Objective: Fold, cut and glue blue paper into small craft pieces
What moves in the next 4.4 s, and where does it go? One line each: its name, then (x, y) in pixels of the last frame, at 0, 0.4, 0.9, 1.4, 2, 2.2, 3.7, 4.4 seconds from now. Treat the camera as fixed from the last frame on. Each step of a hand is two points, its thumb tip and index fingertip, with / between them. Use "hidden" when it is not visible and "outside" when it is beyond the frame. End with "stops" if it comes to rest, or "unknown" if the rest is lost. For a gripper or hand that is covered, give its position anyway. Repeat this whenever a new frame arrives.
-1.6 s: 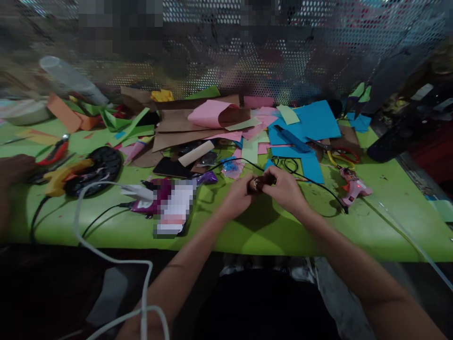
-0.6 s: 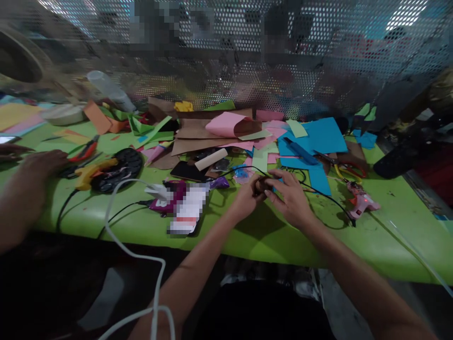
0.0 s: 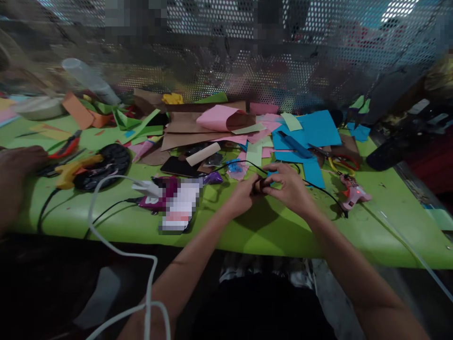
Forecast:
small brown paper cone: (258, 186) (260, 189) (257, 180) (257, 178) (251, 176) (243, 172) (250, 180) (249, 177)
left hand: (264, 195)/(261, 190) (268, 198)/(263, 192) (269, 187)/(262, 181) (265, 187)/(262, 174) (259, 181)/(258, 173) (251, 175)/(252, 172) (260, 185)/(258, 180) (261, 183)/(256, 173)
right hand: (264, 188)/(264, 189) (266, 189)/(265, 192) (269, 187)/(261, 184) (265, 191)/(259, 184) (275, 181)/(269, 172) (277, 178)/(271, 170) (284, 171)/(283, 164) (266, 181)/(269, 168)

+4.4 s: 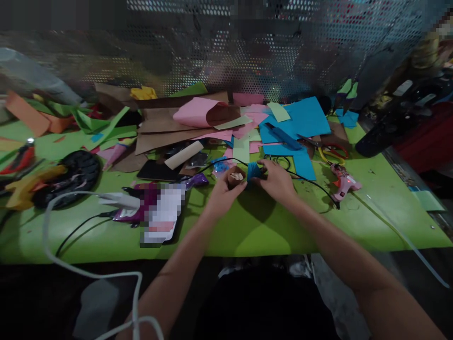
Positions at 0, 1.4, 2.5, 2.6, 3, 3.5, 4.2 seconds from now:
small brown paper cone: (236, 177) (224, 176) (226, 181) (228, 181) (233, 181) (241, 180) (247, 182)
folded blue paper piece: (253, 172) (243, 179) (245, 182) (245, 183) (251, 185) (261, 169) (255, 172)
left hand: (249, 182)/(243, 172) (243, 179)/(235, 178) (248, 180)/(241, 179) (250, 181)/(242, 181) (251, 183)/(243, 181) (252, 184)/(247, 174) (256, 188)/(254, 174)
right hand: (254, 178)/(257, 164) (251, 187)/(249, 184) (246, 187)/(244, 181) (245, 188)/(244, 182) (248, 190)/(246, 187) (259, 175)/(265, 170) (254, 179)/(258, 176)

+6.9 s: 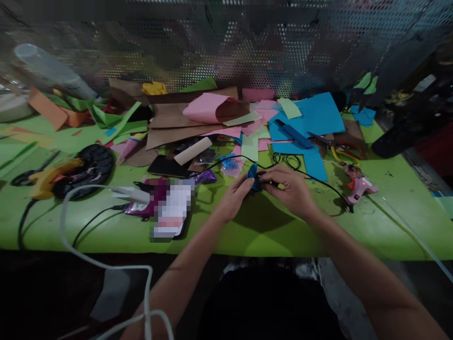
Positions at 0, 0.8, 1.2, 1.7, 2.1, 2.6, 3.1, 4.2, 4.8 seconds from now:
folded blue paper piece: (254, 177) (255, 179) (255, 181) (263, 189) (264, 190) (256, 182) (254, 179) (256, 181) (256, 182)
left hand: (256, 177)/(262, 173) (256, 183)/(262, 175) (258, 187)/(258, 172) (263, 195)/(265, 174) (264, 198)/(264, 178) (256, 187)/(259, 174) (252, 183)/(255, 173) (258, 187)/(260, 175) (256, 187)/(260, 175)
right hand: (264, 183)/(257, 184) (269, 183)/(261, 178) (263, 179)/(267, 182) (264, 183)/(265, 184) (265, 182)/(264, 185) (266, 182)/(261, 182) (267, 185)/(259, 188) (266, 188)/(260, 191) (265, 188)/(260, 192)

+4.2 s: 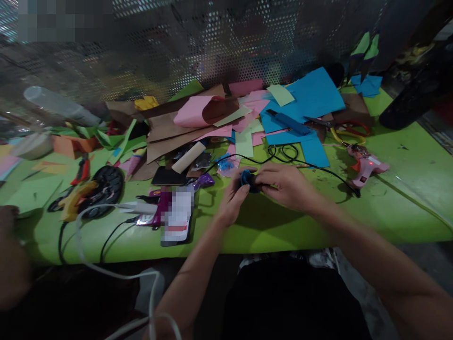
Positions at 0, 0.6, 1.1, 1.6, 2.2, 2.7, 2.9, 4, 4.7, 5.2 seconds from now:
folded blue paper piece: (248, 179) (248, 180) (249, 180) (246, 178) (259, 188) (261, 190) (258, 189) (258, 192) (258, 185) (258, 186)
left hand: (249, 185)/(253, 172) (248, 186)/(253, 172) (250, 186)/(254, 172) (248, 184)/(250, 171) (258, 194)/(255, 172) (257, 197)/(252, 178) (256, 196)/(252, 178) (256, 198)/(252, 184) (260, 192)/(254, 181) (259, 193)/(254, 183)
right hand: (259, 184)/(253, 189) (257, 185)/(254, 190) (262, 183)/(256, 188) (260, 178)/(258, 173) (253, 180)/(259, 183) (260, 180)/(259, 183) (258, 179)/(256, 184) (263, 180)/(258, 184) stops

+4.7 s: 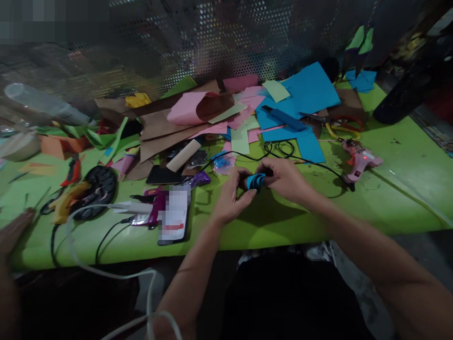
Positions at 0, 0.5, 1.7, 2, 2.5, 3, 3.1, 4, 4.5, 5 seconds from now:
folded blue paper piece: (254, 181) (255, 182) (260, 175) (259, 175) (259, 176) (261, 178) (261, 178) (262, 184) (260, 190) (243, 175)
left hand: (256, 189)/(251, 178) (256, 190)/(250, 179) (262, 188)/(256, 173) (258, 185)/(257, 173) (259, 186)/(259, 172) (258, 185)/(259, 173) (257, 184)/(259, 173) (263, 194)/(258, 173) (263, 202)/(258, 180) (238, 182)/(246, 165)
right hand: (260, 179)/(259, 179) (261, 180)/(258, 181) (264, 178)/(268, 177) (262, 179)/(266, 178) (261, 179)/(266, 178) (262, 179)/(266, 179) (262, 180)/(266, 179) (263, 182)/(264, 180) (257, 181)/(260, 180) (257, 168)/(255, 167)

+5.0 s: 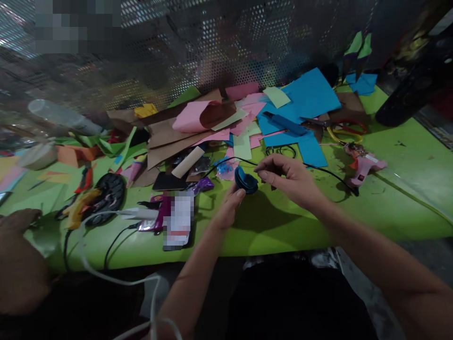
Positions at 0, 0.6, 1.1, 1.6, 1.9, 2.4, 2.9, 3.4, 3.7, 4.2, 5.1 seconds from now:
small brown paper cone: (245, 187) (242, 185) (243, 179) (237, 180) (237, 179) (232, 176) (224, 176) (239, 179) (240, 179) (241, 182) (247, 183)
folded blue paper piece: (246, 180) (250, 187) (249, 187) (244, 189) (245, 188) (257, 181) (260, 203) stops
pink hot glue gun: (365, 163) (365, 163) (365, 163) (365, 163) (365, 163) (365, 163) (365, 163) (364, 161) (374, 159) (376, 141) (290, 171)
left hand: (241, 188)/(248, 171) (257, 194)/(249, 175) (234, 180)/(246, 176) (237, 183)/(243, 180) (237, 184)/(243, 178) (234, 178)/(235, 173) (237, 180)/(229, 171) (253, 185)/(245, 174) (253, 189)/(247, 175) (252, 190)/(251, 177) (256, 193)/(257, 181)
right hand: (258, 174)/(256, 173) (255, 189)/(252, 185) (254, 194)/(249, 191) (258, 192)/(244, 187) (258, 191)/(243, 183) (256, 188)/(246, 182) (274, 203)/(264, 179) (349, 165)/(365, 175) (364, 167)/(373, 170) (351, 167)/(352, 152) (278, 184)/(284, 180)

